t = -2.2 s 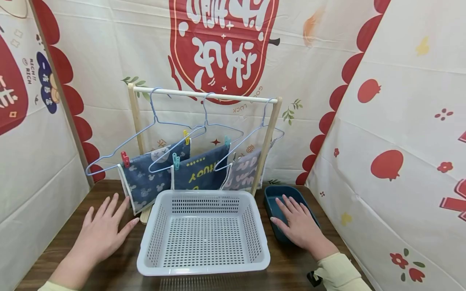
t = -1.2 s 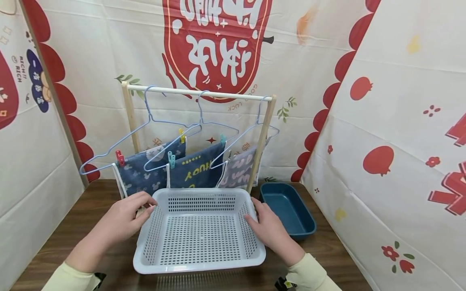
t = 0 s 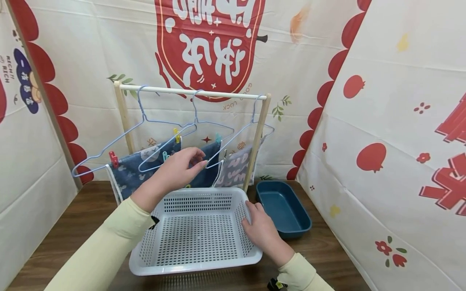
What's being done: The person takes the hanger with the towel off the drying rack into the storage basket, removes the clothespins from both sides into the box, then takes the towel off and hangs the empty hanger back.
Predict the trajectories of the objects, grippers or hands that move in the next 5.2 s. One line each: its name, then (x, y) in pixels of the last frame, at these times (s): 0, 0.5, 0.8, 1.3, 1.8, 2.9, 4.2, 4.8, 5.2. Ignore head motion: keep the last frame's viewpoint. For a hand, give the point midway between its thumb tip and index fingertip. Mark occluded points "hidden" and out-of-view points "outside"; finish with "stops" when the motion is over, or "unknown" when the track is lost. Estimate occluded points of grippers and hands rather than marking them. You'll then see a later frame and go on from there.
blue wire hanger: (248, 133) (248, 132) (249, 131) (249, 131) (248, 126) (238, 123) (214, 130) (201, 125) (195, 122)
gray towel with pink letters: (234, 168) (233, 168) (234, 169) (234, 169) (236, 166) (230, 165) (210, 170) (203, 168) (201, 166)
gray clothespin: hidden hidden hidden hidden (226, 150) (213, 148) (181, 158) (166, 157) (161, 154)
left hand: (214, 161) (230, 153) (234, 153) (232, 152) (230, 148) (216, 147) (182, 151) (166, 149) (159, 146)

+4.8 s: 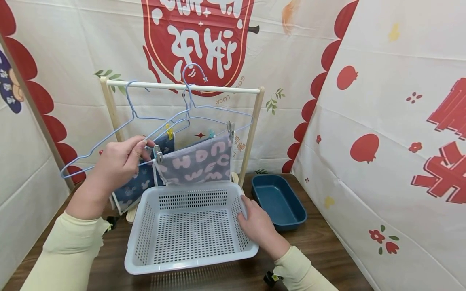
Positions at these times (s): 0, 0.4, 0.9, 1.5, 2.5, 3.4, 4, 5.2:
blue wire hanger: (193, 121) (187, 118) (186, 122) (193, 149) (201, 176) (201, 182) stops
gray towel with pink letters: (197, 164) (194, 163) (197, 177) (192, 191) (199, 215) (199, 220) stops
gray clothespin: (230, 129) (228, 125) (229, 131) (228, 156) (233, 186) (233, 190) (234, 190) (235, 196)
gray clothespin: (158, 154) (153, 152) (149, 155) (156, 173) (164, 200) (166, 208) stops
left hand: (157, 146) (150, 144) (146, 146) (155, 170) (162, 195) (166, 202) stops
right hand: (247, 205) (247, 204) (247, 204) (247, 204) (247, 203) (249, 201) (241, 191) (241, 194)

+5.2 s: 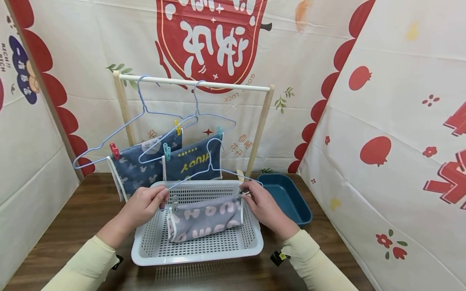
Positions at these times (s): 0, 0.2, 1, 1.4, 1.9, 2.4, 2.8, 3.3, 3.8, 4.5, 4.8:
gray clothespin: (242, 194) (242, 194) (243, 196) (243, 196) (245, 194) (253, 185) (266, 181) (274, 180) (270, 177) (266, 182) (266, 184)
right hand: (248, 192) (248, 195) (249, 197) (250, 197) (253, 194) (262, 184) (273, 176) (280, 174) (277, 174) (273, 184) (274, 188)

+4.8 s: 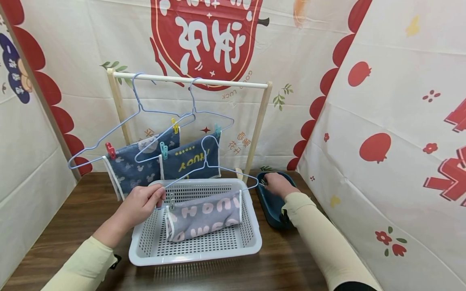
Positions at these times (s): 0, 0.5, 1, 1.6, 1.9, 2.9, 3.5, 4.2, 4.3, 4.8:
right hand: (273, 186) (273, 188) (273, 190) (273, 178) (267, 172) (212, 198) (187, 200) (177, 199) stops

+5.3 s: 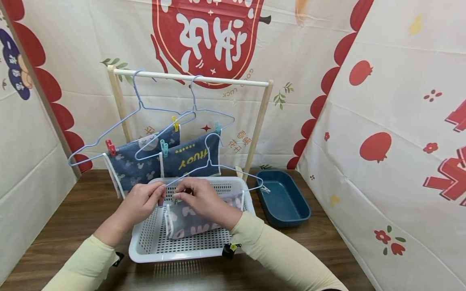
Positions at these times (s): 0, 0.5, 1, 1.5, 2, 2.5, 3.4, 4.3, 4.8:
gray clothespin: (177, 196) (194, 185) (228, 170) (258, 161) (269, 166) (270, 174) (268, 182) (268, 185) (269, 186)
right hand: (182, 196) (199, 184) (234, 166) (265, 156) (275, 161) (276, 173) (277, 182) (277, 185) (275, 181)

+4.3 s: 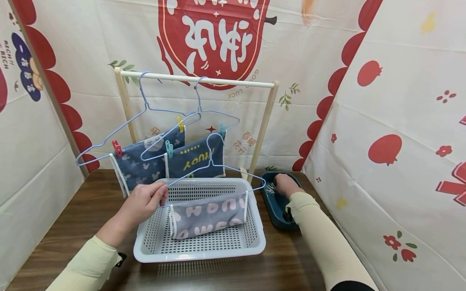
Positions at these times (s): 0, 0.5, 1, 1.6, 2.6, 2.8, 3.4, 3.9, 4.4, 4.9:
gray towel with pink letters: (209, 215) (209, 215) (209, 215) (209, 215) (206, 216) (206, 216) (207, 216) (206, 212) (205, 205) (204, 199)
right hand: (282, 187) (281, 183) (280, 166) (237, 191) (218, 201) (219, 202) (218, 201) (219, 196) (221, 189) (223, 181)

